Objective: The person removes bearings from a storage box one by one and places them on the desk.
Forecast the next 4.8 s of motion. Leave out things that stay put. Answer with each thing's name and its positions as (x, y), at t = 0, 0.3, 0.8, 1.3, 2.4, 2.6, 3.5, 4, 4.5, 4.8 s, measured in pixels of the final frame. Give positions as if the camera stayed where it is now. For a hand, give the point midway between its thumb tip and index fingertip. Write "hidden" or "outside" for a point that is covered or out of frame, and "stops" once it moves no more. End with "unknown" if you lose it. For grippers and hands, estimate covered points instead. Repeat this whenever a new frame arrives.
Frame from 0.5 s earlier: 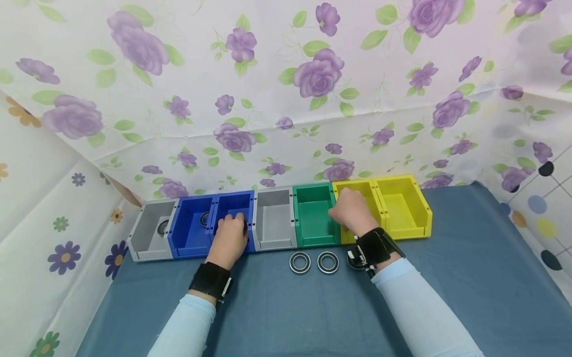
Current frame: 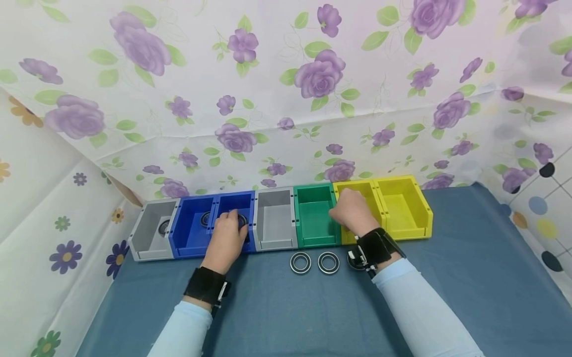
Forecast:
black and silver ball bearing: (240, 223) (235, 220) (231, 219) (240, 216) (270, 260) (272, 264) stops
left hand: (241, 217) (238, 215) (236, 213) (245, 211) (274, 255) (275, 259) (276, 263) (276, 262) (274, 255) (251, 229)

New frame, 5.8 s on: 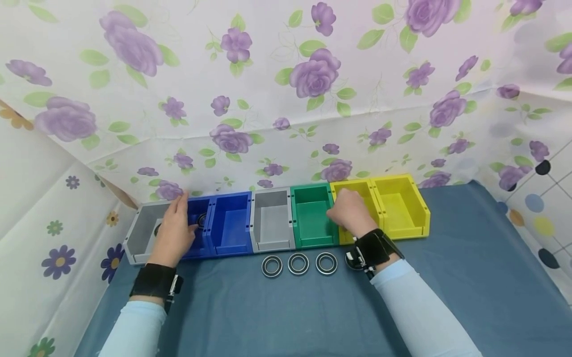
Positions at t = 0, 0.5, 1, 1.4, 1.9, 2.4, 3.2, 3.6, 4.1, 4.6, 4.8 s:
black and silver ball bearing: (203, 220) (203, 220) hidden hidden hidden hidden (198, 229) (189, 225) (201, 232) (215, 243) (217, 248)
left hand: (191, 207) (199, 211) (197, 215) (200, 220) (205, 223) (203, 222) (201, 226) (195, 219) (208, 227) (221, 239) (224, 244)

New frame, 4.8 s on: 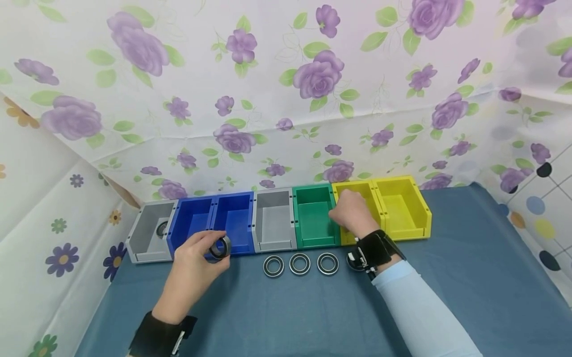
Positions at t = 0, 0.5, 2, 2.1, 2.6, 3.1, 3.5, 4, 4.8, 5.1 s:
black and silver ball bearing: (220, 247) (230, 262) (244, 269) stops
left hand: (227, 244) (236, 259) (249, 266) (249, 267) (249, 266) (234, 250) (190, 218) (160, 217) (169, 228) (172, 227)

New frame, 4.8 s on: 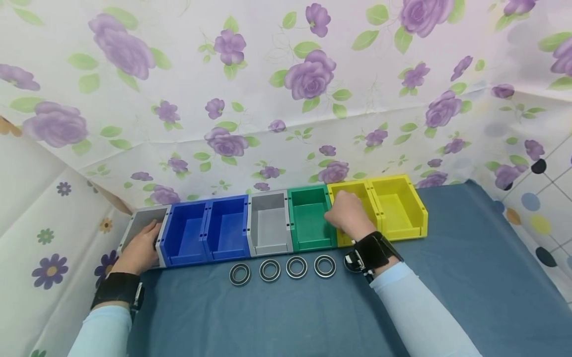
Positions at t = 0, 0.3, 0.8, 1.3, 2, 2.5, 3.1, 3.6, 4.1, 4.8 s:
black and silver ball bearing: hidden hidden hidden hidden (153, 239) (142, 237) (159, 237) (177, 253) (189, 266) (196, 279)
left hand: (163, 233) (166, 233) (166, 234) (161, 237) (157, 236) (147, 231) (164, 232) (182, 248) (195, 262) (202, 273)

